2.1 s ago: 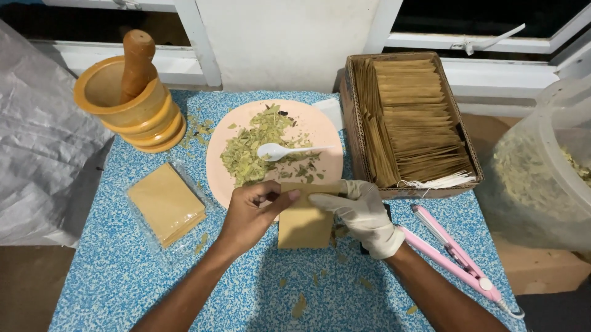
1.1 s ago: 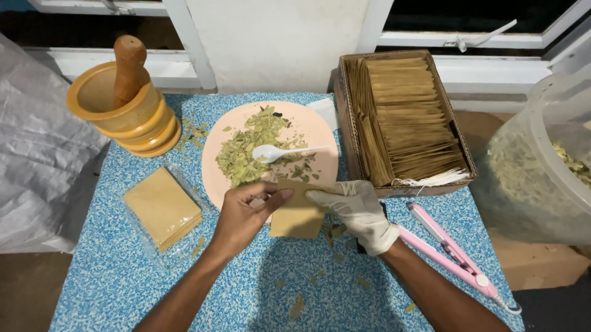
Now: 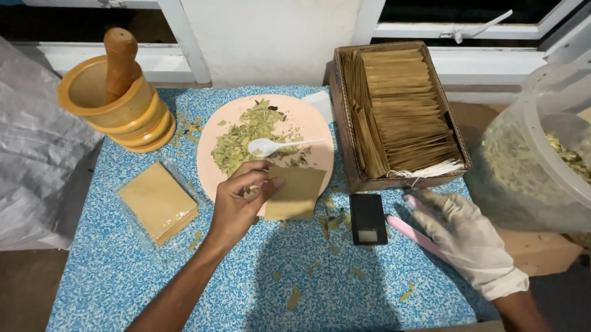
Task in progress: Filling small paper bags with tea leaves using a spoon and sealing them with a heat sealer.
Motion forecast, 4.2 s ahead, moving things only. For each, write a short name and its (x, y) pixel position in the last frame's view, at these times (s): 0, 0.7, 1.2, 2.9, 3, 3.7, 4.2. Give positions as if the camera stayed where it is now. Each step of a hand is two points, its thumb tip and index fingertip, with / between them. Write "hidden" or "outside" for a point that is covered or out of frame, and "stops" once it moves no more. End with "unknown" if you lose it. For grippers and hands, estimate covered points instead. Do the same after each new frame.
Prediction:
small brown paper bag: (295, 193) (295, 194) (298, 185) (292, 217) stops
pink heat sealer: (430, 235) (435, 234) (377, 187) (320, 199) stops
left hand: (277, 184)/(280, 181) (280, 184)/(283, 178) (283, 171)/(287, 169) (291, 207)/(293, 194) (291, 205)/(293, 196) (292, 203)/(293, 201) (291, 201)/(292, 202)
right hand: (447, 207)/(386, 221) (425, 241)/(422, 205) (375, 169)/(347, 161) (314, 216)/(317, 193) (310, 218)/(309, 185) (313, 212)/(335, 202) (313, 212)/(333, 202)

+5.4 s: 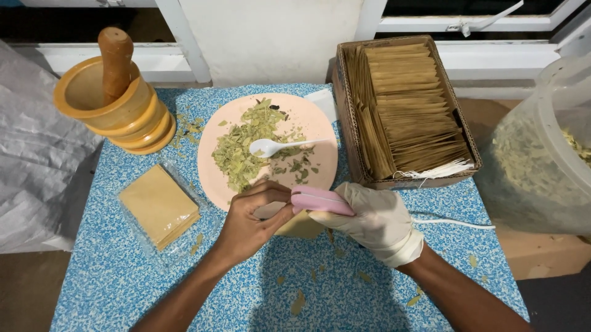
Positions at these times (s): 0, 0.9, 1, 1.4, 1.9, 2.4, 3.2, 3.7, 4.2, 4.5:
left hand: (297, 205)/(297, 202) (297, 200)/(297, 200) (297, 201)/(296, 201) (301, 217)/(304, 212) (303, 228)/(304, 220) (303, 230)/(305, 221) (308, 220)/(310, 220) stops

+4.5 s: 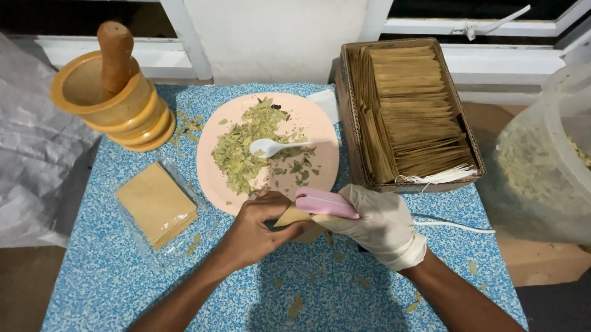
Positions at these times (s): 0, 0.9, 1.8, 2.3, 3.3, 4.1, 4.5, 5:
small brown paper bag: (301, 218) (298, 221) (305, 221) (305, 221) (311, 203) (317, 198) (320, 193) (323, 193)
pink heat sealer: (333, 205) (331, 207) (334, 204) (334, 202) (347, 188) (353, 183) (358, 176) (362, 173)
left hand: (305, 225)/(309, 219) (310, 229)/(303, 232) (300, 215)/(304, 211) (300, 214)/(303, 209) (288, 202)/(292, 195) (290, 200)/(290, 196) (286, 198)/(287, 195) (289, 202)/(288, 188)
right hand: (315, 219)/(340, 210) (320, 225)/(339, 215) (328, 219)/(337, 210) (329, 211)/(336, 204) (332, 194)/(351, 198) (333, 189)/(353, 194) (343, 183)/(361, 187) (345, 180)/(363, 185)

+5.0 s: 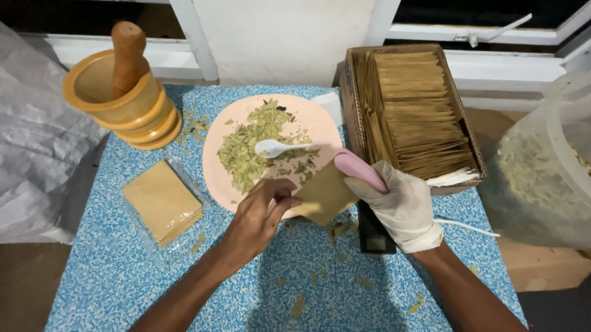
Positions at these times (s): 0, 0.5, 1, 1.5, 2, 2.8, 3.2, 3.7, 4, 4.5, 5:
small brown paper bag: (327, 194) (310, 209) (309, 216) (308, 217) (308, 219) (308, 204) (307, 204) (359, 188) (388, 141) (477, 99) (490, 97)
pink heat sealer: (366, 174) (342, 194) (338, 199) (337, 198) (337, 198) (419, 227) (432, 237) (450, 254) stops
left hand: (293, 202)/(292, 188) (298, 203)/(300, 192) (299, 201)/(302, 195) (300, 201)/(303, 197) (298, 202)/(300, 200) (289, 194)/(291, 191) (289, 195)/(293, 194) (333, 175)/(334, 174) (368, 125)/(368, 126) (407, 115)/(410, 102) (409, 123)/(403, 112)
right hand: (349, 181)/(366, 186) (328, 200)/(347, 215) (325, 210)/(345, 210) (324, 206)/(353, 213) (329, 204)/(337, 184) (409, 243)/(407, 198) (410, 251)/(434, 214) (384, 215)/(380, 184) (404, 158)/(395, 146) (483, 112)/(540, 66) (495, 110)/(539, 68)

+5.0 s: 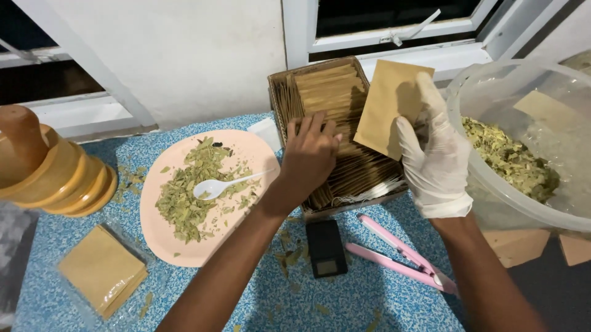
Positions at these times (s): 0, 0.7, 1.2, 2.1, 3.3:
small brown paper bag: (392, 109) (360, 97) (331, 89) (337, 100) hidden
left hand: (340, 138)/(332, 129) (340, 134)/(330, 122) (339, 133)/(332, 122) (336, 133)/(330, 119) (334, 136)/(328, 107)
right hand: (402, 119)/(424, 77) (368, 86)/(364, 82) (344, 77)/(350, 75) (344, 91)/(347, 85) (337, 126)/(337, 97)

